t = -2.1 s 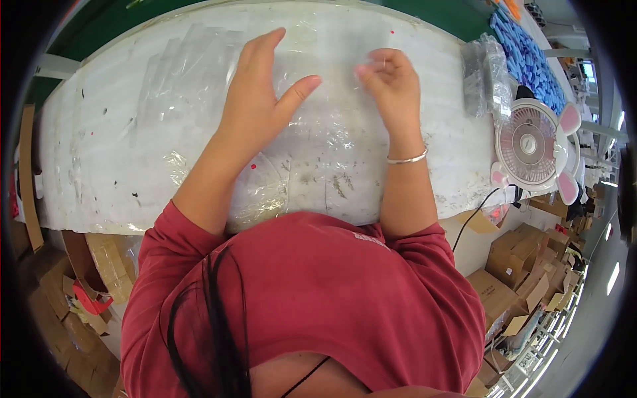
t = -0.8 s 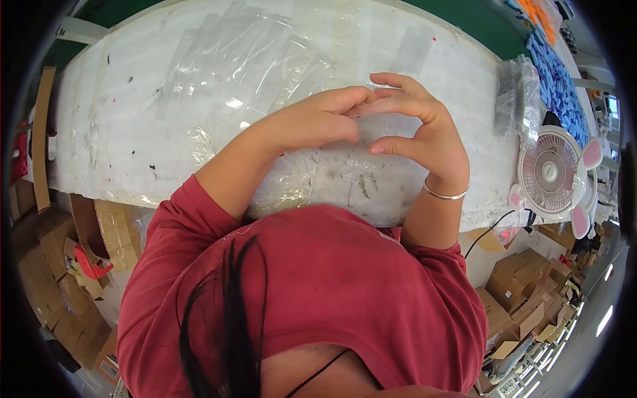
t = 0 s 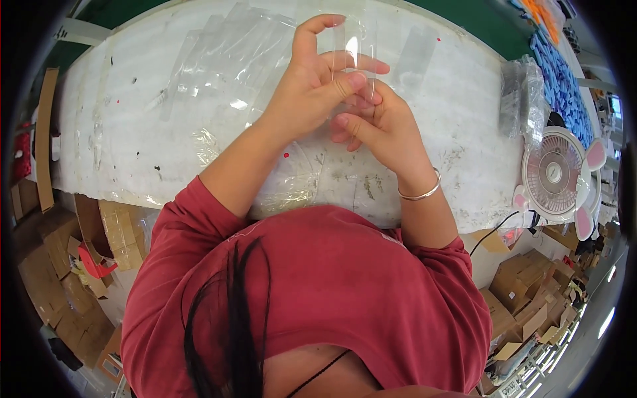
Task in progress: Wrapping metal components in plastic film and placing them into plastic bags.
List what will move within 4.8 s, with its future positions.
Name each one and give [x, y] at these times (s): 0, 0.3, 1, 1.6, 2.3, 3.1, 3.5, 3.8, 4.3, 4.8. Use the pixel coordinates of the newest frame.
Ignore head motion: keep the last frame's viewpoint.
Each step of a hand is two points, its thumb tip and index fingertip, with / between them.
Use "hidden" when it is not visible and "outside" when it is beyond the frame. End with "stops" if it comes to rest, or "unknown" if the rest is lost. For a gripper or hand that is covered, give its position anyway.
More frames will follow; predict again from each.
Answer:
clear plastic folding box: [354, 65] [370, 67] [383, 115] [377, 111] hidden hidden hidden hidden hidden hidden
clear plastic folding box: [414, 58] [414, 58] [414, 58] [414, 58] [421, 54] [386, 90] [379, 112] [372, 136] [349, 89] [350, 70]
left hand: [363, 84]/[351, 29] [371, 96]/[351, 29] [376, 130]/[396, 91] [373, 127]/[384, 77] [347, 76]/[350, 44] [363, 119]/[390, 98] [364, 132]/[390, 126] [372, 155]/[382, 150] [364, 103]/[373, 75] [356, 82]/[344, 30]
right hand: [336, 139]/[345, 87] [374, 103]/[396, 60] [423, 88]/[417, 78] [405, 99]/[399, 91] [400, 80]/[413, 67] [383, 96]/[411, 74] [376, 132]/[386, 111] [375, 155]/[380, 136] [340, 148]/[354, 78] [359, 111]/[384, 58]

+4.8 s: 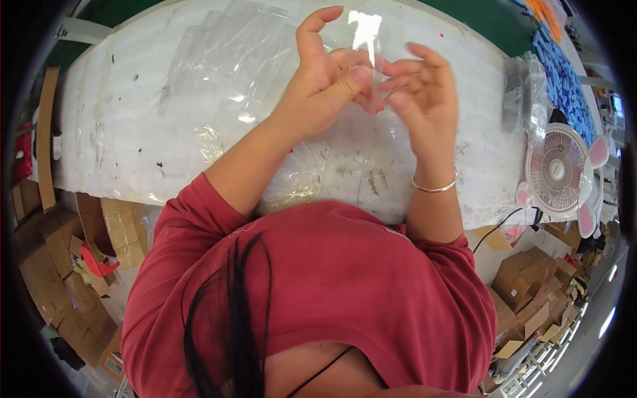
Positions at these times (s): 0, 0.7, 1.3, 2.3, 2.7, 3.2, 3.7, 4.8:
clear plastic folding box: [365, 62] [387, 107] [384, 106] hidden hidden hidden hidden hidden
bunch of folded clear plastic boxes: [241, 60] [241, 60] [241, 60] [202, 82] [186, 84] [118, 176] [114, 274] hidden
left hand: [370, 74]/[357, 22] [386, 118]/[393, 70] [387, 108]/[381, 58] [157, 69]/[156, 65] [150, 78]/[162, 54] [123, 171]/[123, 134] [126, 286]/[115, 264] [114, 153]/[87, 137]
right hand: [371, 104]/[396, 51] [406, 96]/[408, 75] [402, 102]/[400, 79] [240, 103]/[323, 66] [207, 83]/[284, 42] [129, 186]/[146, 121] [129, 285]/[122, 248] [131, 131]/[121, 102]

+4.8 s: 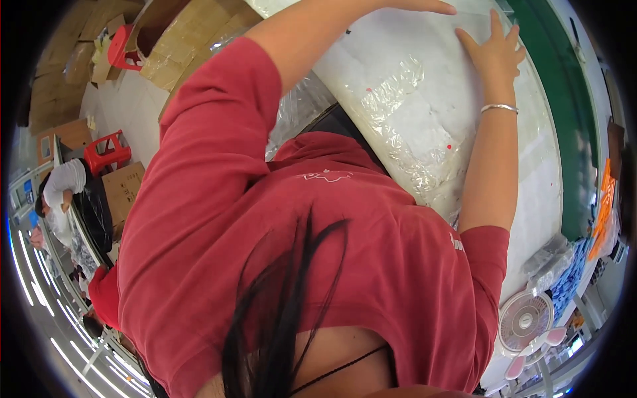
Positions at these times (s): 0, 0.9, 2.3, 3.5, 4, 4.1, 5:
stack of flat clear box blanks: [553, 271] [553, 271] [550, 272] [458, 158] [455, 153] [449, 167] [459, 191]
clear plastic wrapping film: [548, 276] [548, 276] [546, 276] [451, 176] [426, 169] [427, 179] [447, 158]
left hand: [445, 11]/outside [237, 123]/[223, 101] outside [536, 235]/[530, 221] [517, 220]/[533, 213] [518, 250]/[533, 248] [536, 240]/[533, 243]
right hand: [466, 29]/[490, 17] [233, 121]/[206, 94] [562, 295]/[564, 305] [516, 272]/[528, 264] [496, 293]/[508, 279] [523, 289]/[536, 275] [524, 270]/[523, 240]

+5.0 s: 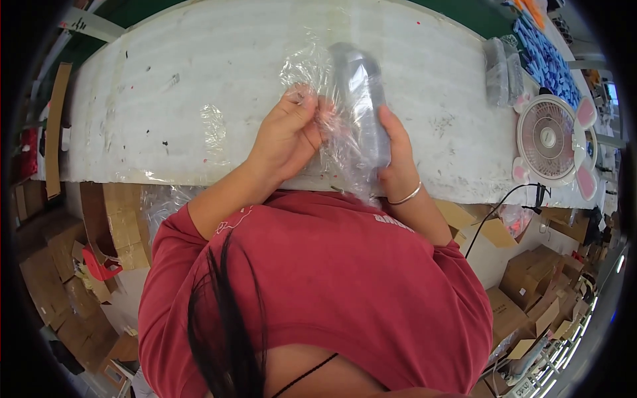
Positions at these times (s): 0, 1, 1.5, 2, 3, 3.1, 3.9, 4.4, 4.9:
stack of flat clear box blanks: [362, 111] [385, 121] [378, 142] [371, 143] [330, 83] [326, 76] [311, 77] [309, 91] [304, 101]
clear plastic wrapping film: [326, 104] [328, 119] [397, 152] [405, 149] [363, 137] [367, 142] [403, 198] [411, 212] [413, 215]
left hand: [310, 90]/[318, 94] [237, 93]/[223, 62] [379, 122]/[381, 113] [371, 126]/[393, 119] [313, 63]/[336, 50] [309, 57]/[334, 40] [291, 73]/[324, 44] [287, 81]/[327, 52] [290, 86]/[318, 66]
right hand: [372, 114]/[353, 93] [412, 115]/[365, 89] [396, 166]/[427, 128] [418, 157]/[425, 160] [402, 175]/[424, 181] [402, 173]/[424, 180] [412, 221]/[409, 222] [401, 218]/[398, 221] [377, 241]/[374, 244]

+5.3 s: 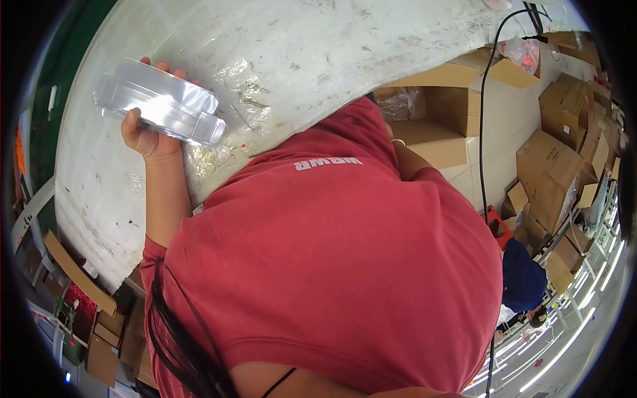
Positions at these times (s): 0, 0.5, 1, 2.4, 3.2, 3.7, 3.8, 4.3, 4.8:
stack of flat clear box blanks: [162, 102] [152, 112] [148, 104] [92, 124] [93, 130] stops
open cardboard box: [430, 114] [430, 114] [440, 126] [431, 133] [443, 119] [487, 121] [491, 114] [483, 122] [455, 118]
left hand: [129, 118]/[148, 62] [125, 110]/[145, 52] [120, 96]/[144, 51] [103, 110]/[81, 96] [412, 95]/[430, 85] [441, 167]/[425, 162] [444, 156]/[424, 151] [415, 145]/[395, 137] [392, 127]/[381, 124]
right hand: [363, 128]/[369, 125] [355, 105]/[361, 98] [410, 149]/[404, 147] [384, 135]/[394, 138] [429, 149]/[427, 131] [434, 130]/[429, 125] [403, 94]/[410, 96] [443, 133]/[447, 132] [434, 122]/[432, 125]

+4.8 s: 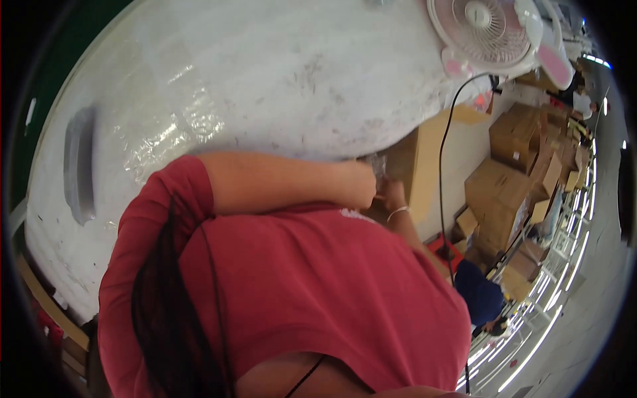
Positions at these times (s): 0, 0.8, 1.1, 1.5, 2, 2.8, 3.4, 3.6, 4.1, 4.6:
open cardboard box: [403, 174] [382, 187] [375, 188] [376, 178] [363, 160] hidden hidden [334, 216] hidden hidden
clear plastic folding box: hidden hidden hidden hidden hidden hidden [320, 184] [175, 155] [124, 189] [116, 175]
film-wrapped bundle of clear box blanks: outside outside outside outside outside outside outside outside outside [484, 104]
left hand: [354, 199]/[345, 196] [336, 195]/[330, 190] [333, 198]/[326, 193] [335, 204]/[327, 197] [335, 192]/[328, 185] [337, 196]/[339, 188] [327, 176]/[339, 111] [154, 139]/[133, 75] [95, 161]/[90, 108] [90, 153]/[95, 104]
right hand: [385, 175]/[383, 176] [413, 166]/[407, 157] [400, 170]/[396, 166] [369, 146]/[362, 150] [352, 125]/[341, 123] [360, 144]/[355, 142] [332, 219]/[317, 205] [331, 77]/[342, 52] outside [436, 59]/outside

